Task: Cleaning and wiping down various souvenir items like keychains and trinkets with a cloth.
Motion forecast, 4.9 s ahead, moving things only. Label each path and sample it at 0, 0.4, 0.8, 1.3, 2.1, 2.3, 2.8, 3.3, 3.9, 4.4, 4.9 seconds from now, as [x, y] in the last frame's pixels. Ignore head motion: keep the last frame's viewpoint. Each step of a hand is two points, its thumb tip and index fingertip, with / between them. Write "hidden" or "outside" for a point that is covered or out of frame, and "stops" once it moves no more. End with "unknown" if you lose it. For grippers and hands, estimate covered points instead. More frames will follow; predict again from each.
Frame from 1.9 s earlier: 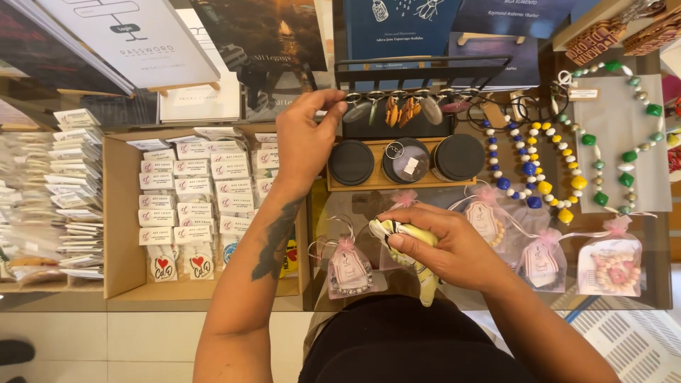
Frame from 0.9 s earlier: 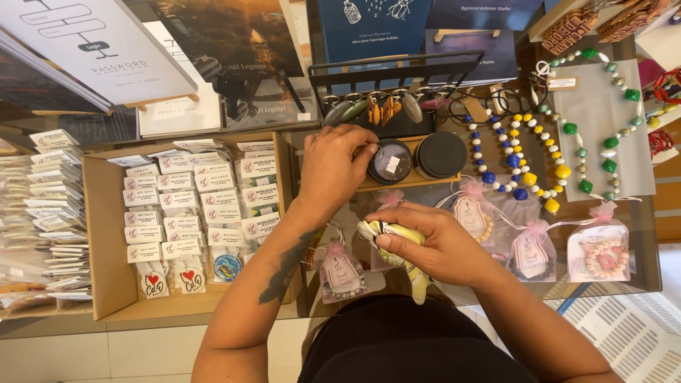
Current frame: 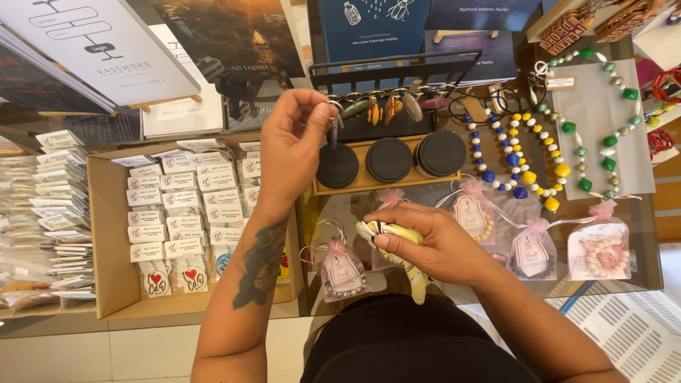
yellow cloth with black stripes: [400, 243] [401, 180] [386, 196] [396, 215] [396, 222] [413, 199] [387, 178] [414, 171] [413, 163] [449, 150] [408, 154]
round purple keychain: [334, 130] [341, 138] [332, 142] [336, 126] [341, 115] [341, 105] stops
left hand: [328, 108]/[328, 106] [332, 115]/[332, 113] [315, 121]/[317, 116] [320, 106]/[321, 106] [325, 114]/[320, 101] [340, 155]/[327, 129] [353, 186]/[333, 139] [371, 184]/[353, 142] [379, 150]/[380, 114] [387, 171]/[383, 137] [388, 174]/[385, 151]
right hand: [381, 240]/[370, 221] [386, 174]/[382, 142] [371, 189]/[366, 159] [379, 210]/[371, 185] [381, 219]/[372, 195] [401, 205]/[393, 174] [394, 193]/[384, 161] [410, 186]/[408, 158] [404, 188]/[404, 145] [444, 171]/[444, 140] [415, 183]/[403, 148]

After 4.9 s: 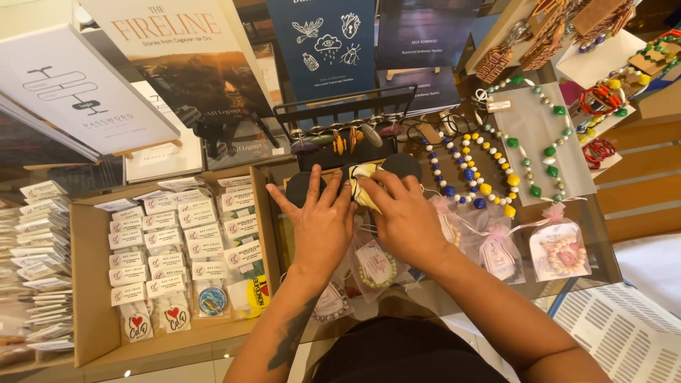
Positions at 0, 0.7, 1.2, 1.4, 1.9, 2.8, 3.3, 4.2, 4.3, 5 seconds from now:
yellow cloth with black stripes: [366, 185] [414, 181] [456, 173] [439, 184] [520, 193] [674, 188] [606, 181] [630, 160] [632, 158] outside
carved wooden keychain: [550, 6] [550, 6] [550, 6] [550, 6] [550, 6] [550, 6] [550, 6] [550, 18] [551, 15] [563, 51]
left hand: [352, 205]/[347, 185] [359, 208]/[353, 186] [404, 204]/[398, 178] [407, 206]/[400, 181] [426, 247]/[423, 213] [466, 270]/[467, 237] [573, 195]/[563, 171] outside outside outside
right hand: [377, 210]/[361, 181] [415, 205]/[415, 169] [457, 198]/[456, 166] [446, 206]/[438, 177] [510, 203]/[521, 170] outside/[651, 151] [607, 176]/[588, 157] [639, 154]/[621, 134] [640, 154]/[622, 133] outside/[673, 115]

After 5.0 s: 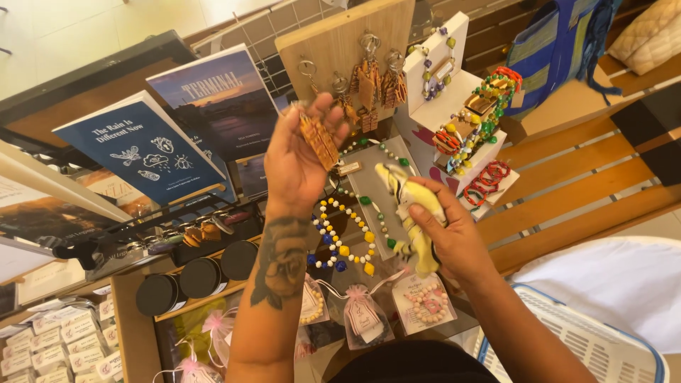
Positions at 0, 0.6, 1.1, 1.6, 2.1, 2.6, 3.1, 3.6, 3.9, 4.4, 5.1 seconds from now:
yellow cloth with black stripes: [415, 211] [366, 251] [370, 256] [376, 204] [368, 214] [376, 219] [379, 224] [378, 207] [380, 200] [385, 248] [384, 238]
carved wooden keychain: [318, 140] [325, 220] [331, 234] [358, 265] [359, 248] [352, 242] [350, 246] [372, 253] [370, 251] [347, 219] [329, 127]
left hand: [291, 113]/[303, 108] [309, 197]/[320, 198] [320, 215]/[328, 203] [361, 241]/[371, 237] [346, 231]/[355, 223] [326, 222]/[336, 210] [328, 223]/[337, 212] [363, 234]/[372, 228] [357, 229]/[366, 220] [316, 195]/[330, 187] [316, 85]/[329, 89]
right hand: [411, 209]/[409, 183] [380, 277]/[362, 243] [384, 277]/[368, 246] [387, 226]/[377, 194] [378, 235]/[369, 202] [392, 247]/[376, 214] [391, 250]/[375, 219] [381, 237]/[370, 207] [387, 228]/[378, 196] [395, 262]/[383, 245] [379, 239]/[375, 230]

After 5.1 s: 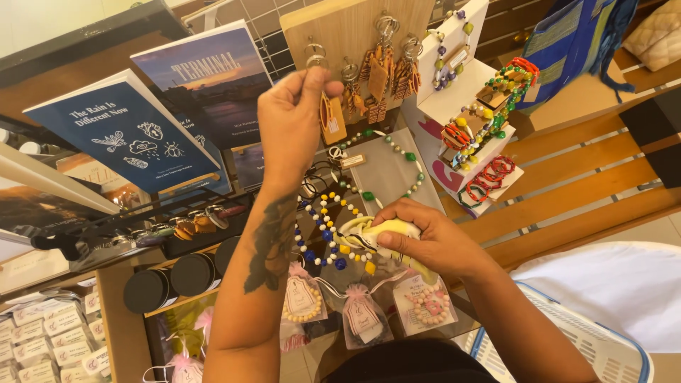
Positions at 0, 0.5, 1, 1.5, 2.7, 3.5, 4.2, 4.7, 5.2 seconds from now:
yellow cloth with black stripes: [385, 238] [386, 240] [391, 185] [383, 187] [313, 177] [312, 197] [283, 254] [226, 245] [350, 196]
carved wooden keychain: [332, 117] [331, 108] [317, 95] stops
left hand: [320, 71]/[334, 76] [316, 54]/[330, 66] [314, 117]/[294, 101] [368, 219]/[359, 188] [319, 220]/[296, 194] [310, 234]/[291, 210] [270, 281]/[248, 263] [228, 299]/[211, 279] [262, 284]/[234, 258]
right hand: [381, 240]/[377, 229] [384, 244]/[379, 234] [394, 202]/[390, 177] [386, 206]/[377, 183] [327, 187]/[318, 166] [323, 213]/[306, 195] [301, 270]/[282, 244] [251, 268]/[224, 252] [359, 212]/[348, 191]

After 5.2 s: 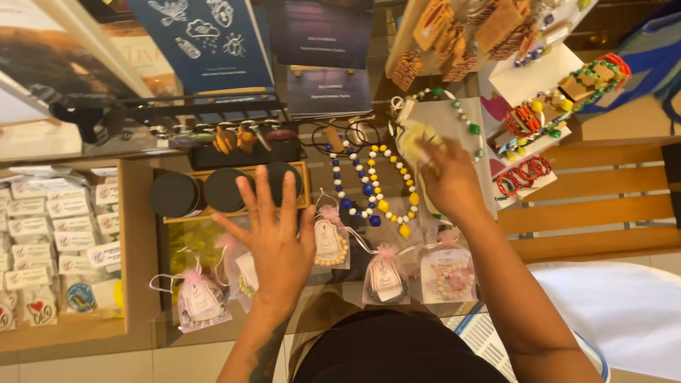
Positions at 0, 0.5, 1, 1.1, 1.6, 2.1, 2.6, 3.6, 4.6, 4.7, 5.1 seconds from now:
yellow cloth with black stripes: [419, 144] [411, 153] [510, 176] [498, 180] [480, 157] [409, 139] [241, 176] [188, 251] [44, 268] [38, 267] [25, 257]
left hand: [313, 209]/[292, 174] [386, 202]/[375, 170] [416, 202]/[404, 163] [447, 199]/[427, 155] [438, 185]/[427, 150] [362, 206]/[352, 176] [235, 224]/[219, 199] [190, 298]/[173, 276] [46, 338]/[55, 321] [43, 338]/[51, 317] [42, 345]/[45, 318]
right hand: [423, 163]/[420, 138] [420, 179]/[417, 153] [538, 159]/[522, 131] [515, 177]/[496, 154] [482, 184]/[479, 159] [416, 163]/[414, 136] [266, 206]/[244, 180] [214, 271]/[187, 248] [59, 279]/[40, 263] [54, 279]/[35, 263] [48, 270]/[19, 255]

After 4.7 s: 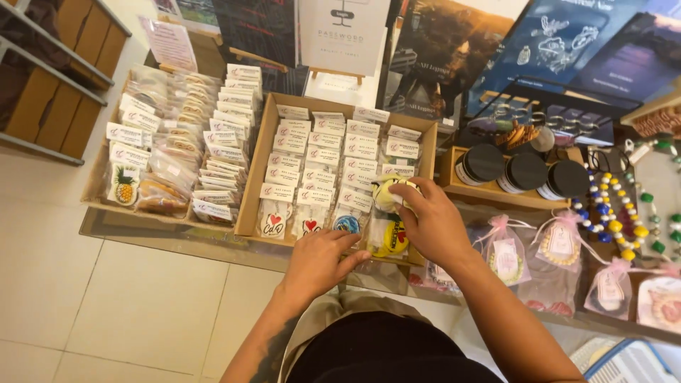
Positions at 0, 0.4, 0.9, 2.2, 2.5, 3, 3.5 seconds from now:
yellow cloth with black stripes: [392, 194] [366, 181] [308, 162] [289, 227] [306, 218] [230, 216] [191, 202]
left hand: [368, 254]/[358, 240] [373, 260]/[362, 238] [301, 231]/[297, 209] [280, 263]/[281, 254] [280, 264]/[283, 249] [183, 237]/[177, 220] [134, 194]/[124, 171]
right hand: [399, 208]/[393, 190] [376, 198]/[364, 178] [323, 188]/[309, 162] [297, 248]/[287, 220] [313, 240]/[311, 213] [249, 242]/[229, 215] [205, 225]/[189, 198]

